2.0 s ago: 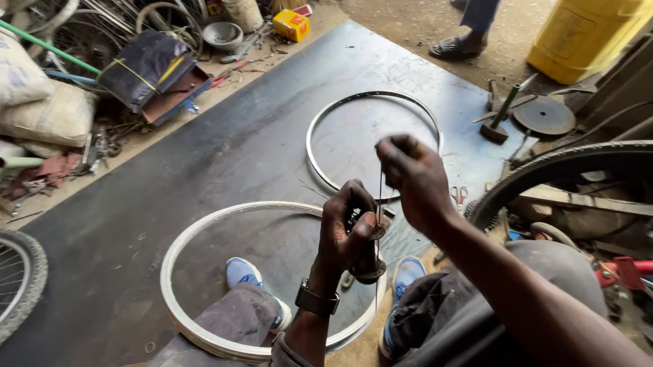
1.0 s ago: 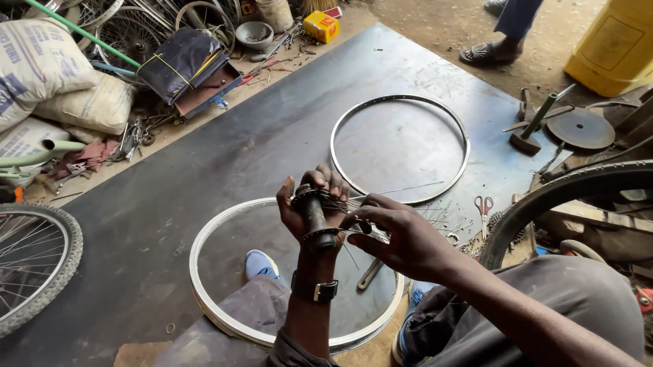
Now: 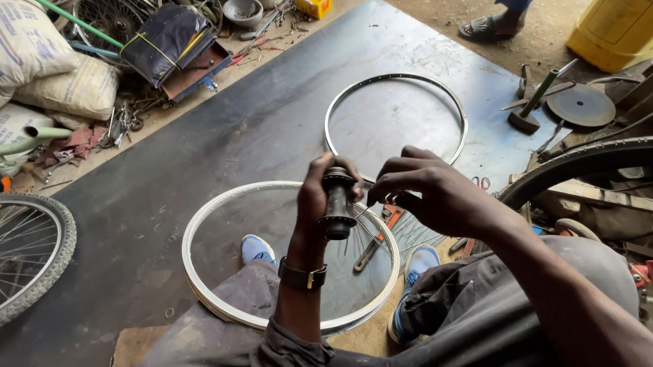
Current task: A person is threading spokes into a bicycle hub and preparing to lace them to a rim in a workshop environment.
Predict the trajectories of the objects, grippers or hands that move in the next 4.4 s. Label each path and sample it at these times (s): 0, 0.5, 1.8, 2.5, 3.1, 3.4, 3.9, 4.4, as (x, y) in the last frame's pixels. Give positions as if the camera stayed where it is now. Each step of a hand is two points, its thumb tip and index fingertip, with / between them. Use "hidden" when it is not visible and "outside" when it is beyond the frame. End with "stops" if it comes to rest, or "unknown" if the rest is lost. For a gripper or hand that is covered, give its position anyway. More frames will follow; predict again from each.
black bicycle hub: (338, 203) (342, 197) (313, 188) (289, 203) (302, 227) (318, 229) (366, 242) (377, 246)
bunch of metal spokes: (393, 200) (382, 238) (382, 217) (357, 229) (368, 250) (377, 241) (408, 206) (469, 161)
left hand: (328, 152)/(356, 174) (350, 157)/(369, 168) (291, 164)/(311, 174) (252, 159)/(286, 170) (274, 180)/(299, 189) (296, 181)/(319, 188) (363, 187)/(362, 198) (394, 201)/(382, 210)
right hand: (381, 201)/(380, 205) (338, 226)/(326, 219) (349, 213)/(347, 202) (330, 232)/(336, 232) (340, 228)/(321, 222) (343, 213)/(342, 218) (406, 144)/(397, 153) (499, 93)/(493, 98)

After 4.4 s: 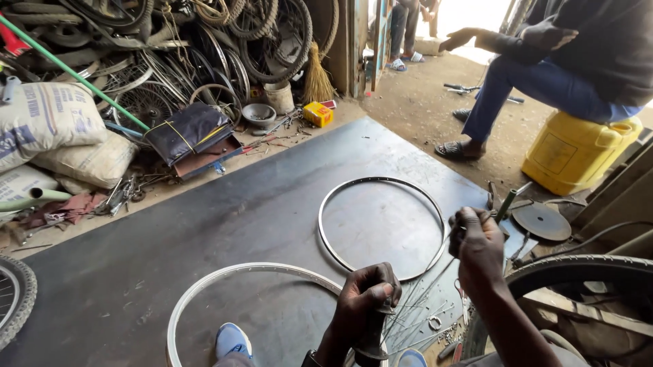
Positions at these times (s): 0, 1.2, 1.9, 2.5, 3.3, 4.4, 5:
black bicycle hub: (373, 331) (368, 318) (329, 315) (298, 295) (333, 259) (346, 268) (327, 266)
bunch of metal spokes: (449, 260) (429, 235) (452, 235) (351, 329) (388, 274) (382, 264) (491, 194)
left hand: (389, 289)/(378, 297) (375, 269)/(392, 261) (332, 269)/(366, 240) (283, 250)/(301, 239) (315, 240)/(328, 243) (341, 268)/(347, 267) (327, 270)/(336, 264)
right hand: (467, 208)/(463, 212) (438, 196)/(434, 194) (483, 188)/(480, 195) (324, 318)/(323, 310) (369, 274)/(365, 272) (356, 261)/(356, 257) (487, 162)/(488, 163)

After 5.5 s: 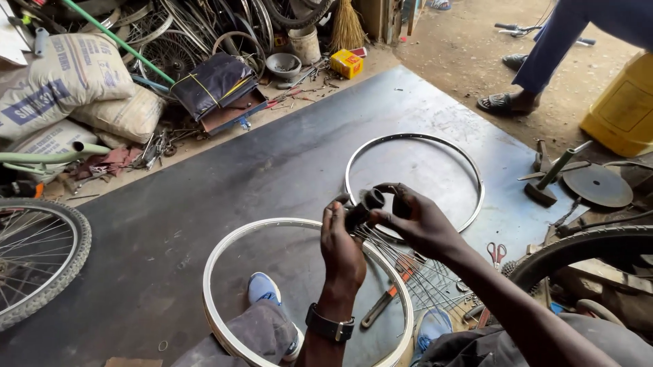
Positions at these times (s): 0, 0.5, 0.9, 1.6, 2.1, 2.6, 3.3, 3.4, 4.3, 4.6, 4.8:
black bicycle hub: (359, 212) (411, 199) (394, 192) (384, 190) (376, 198) (395, 210) (399, 230) (393, 234) (368, 201) stops
bunch of metal spokes: (402, 214) (454, 221) (462, 219) (408, 227) (449, 199) (443, 208) (495, 206) (507, 200) (416, 245) (421, 238) (423, 240)
left hand: (336, 205)/(346, 198) (398, 218)/(401, 187) (392, 210)/(387, 188) (382, 216)/(372, 185) (379, 208)/(364, 177) (395, 218)/(383, 190) (409, 239)/(395, 211) (402, 242)/(388, 218) (373, 207)/(359, 194) (377, 213)/(356, 193) (375, 213)/(357, 193)
right hand: (369, 213)/(371, 195) (429, 170)/(427, 194) (436, 170)/(431, 173) (388, 227)/(399, 227) (422, 205)/(413, 200) (407, 209)/(402, 194) (437, 196)/(440, 194) (467, 184)/(470, 187) (380, 224)/(383, 229) (391, 219)/(388, 228) (385, 224)/(386, 215)

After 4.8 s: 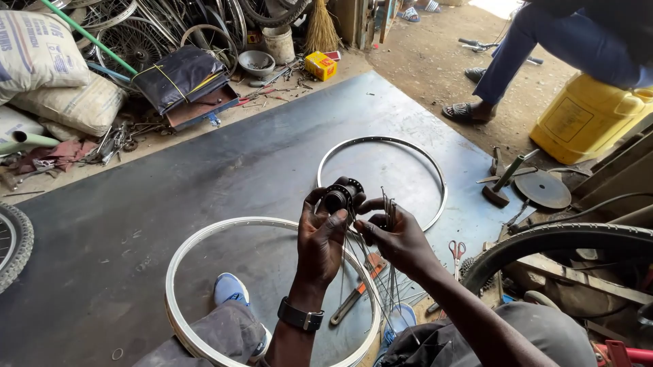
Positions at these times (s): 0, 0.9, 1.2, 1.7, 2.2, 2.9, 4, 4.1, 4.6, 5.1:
black bicycle hub: (342, 197) (348, 200) (352, 204) (360, 206) (365, 219) (336, 205) (340, 190) (343, 191) (373, 197) (384, 204)
bunch of metal spokes: (391, 236) (403, 234) (404, 212) (407, 216) (409, 214) (400, 229) (388, 240) (391, 241) (402, 232) (408, 227)
left hand: (346, 211)/(329, 190) (353, 209)/(338, 189) (353, 212)/(344, 188) (369, 216)/(355, 185) (383, 232)/(363, 193) (335, 210)/(322, 196) (353, 208)/(337, 190) (354, 210)/(340, 192) (377, 219)/(375, 207) (389, 231)/(386, 217)
right hand: (355, 221)/(356, 213) (365, 220)/(368, 226) (384, 229)/(378, 220) (375, 216)/(370, 190) (376, 214)/(373, 208) (382, 214)/(375, 211) (363, 217)/(362, 223) (367, 213)/(364, 218) (384, 203)/(376, 205) (389, 203)/(389, 211)

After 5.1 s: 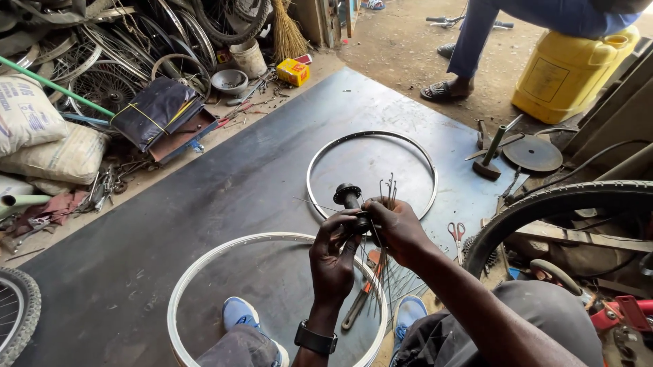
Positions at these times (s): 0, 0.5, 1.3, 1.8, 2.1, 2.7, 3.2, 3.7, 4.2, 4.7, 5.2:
black bicycle hub: (352, 208) (375, 225) (354, 213) (312, 200) (332, 209) (337, 218) (355, 231) (348, 243) (328, 236) (308, 228) (373, 246)
bunch of metal spokes: (386, 224) (426, 203) (486, 176) (377, 214) (385, 209) (370, 220) (388, 208) (469, 192) (277, 238) (410, 186) (405, 204)
left hand: (362, 234)/(355, 220) (364, 248)/(360, 232) (326, 234)/(319, 207) (297, 217)/(286, 198) (309, 213)/(310, 197) (333, 217)/(325, 204) (367, 239)/(358, 216) (358, 248)/(349, 231) (308, 230)/(302, 223) (316, 230)/(305, 221) (362, 239)/(355, 230)
right hand: (363, 203)/(365, 211) (429, 168)/(422, 174) (515, 139)/(512, 143) (350, 226)/(347, 218) (350, 218)/(355, 209) (355, 224)/(338, 202) (361, 203)/(361, 203) (457, 165)/(467, 165) (248, 247)/(228, 202) (421, 135)/(419, 144) (423, 150)/(411, 157)

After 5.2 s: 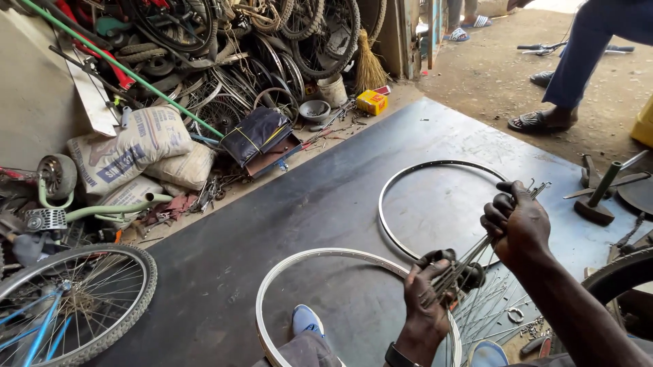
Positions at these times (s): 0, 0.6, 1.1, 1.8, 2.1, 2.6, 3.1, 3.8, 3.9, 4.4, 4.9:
black bicycle hub: (457, 272) (433, 266) (442, 267) (415, 249) (419, 246) (394, 227) (395, 225) (395, 226) (391, 226) (392, 226) (408, 228)
bunch of metal spokes: (495, 234) (488, 234) (534, 214) (488, 232) (505, 211) (436, 242) (433, 238) (430, 235) (430, 240) (428, 242) (448, 242)
left hand: (446, 263)/(438, 254) (425, 257)/(417, 250) (434, 262)/(426, 254) (403, 252)/(401, 243) (410, 249)/(403, 237) (399, 239)/(380, 222) (390, 242)/(376, 224) (377, 240)/(369, 228) (378, 240)/(365, 221) (399, 244)/(381, 223) (429, 255)/(416, 239)
right hand: (518, 182)/(503, 187) (505, 195)/(499, 207) (575, 174)/(550, 188) (505, 196)/(486, 214) (501, 180)/(486, 199) (409, 261)/(410, 261) (413, 250)/(410, 242) (419, 257)/(421, 251) (412, 254)/(418, 249) (412, 251)/(416, 255) (432, 238)/(418, 227)

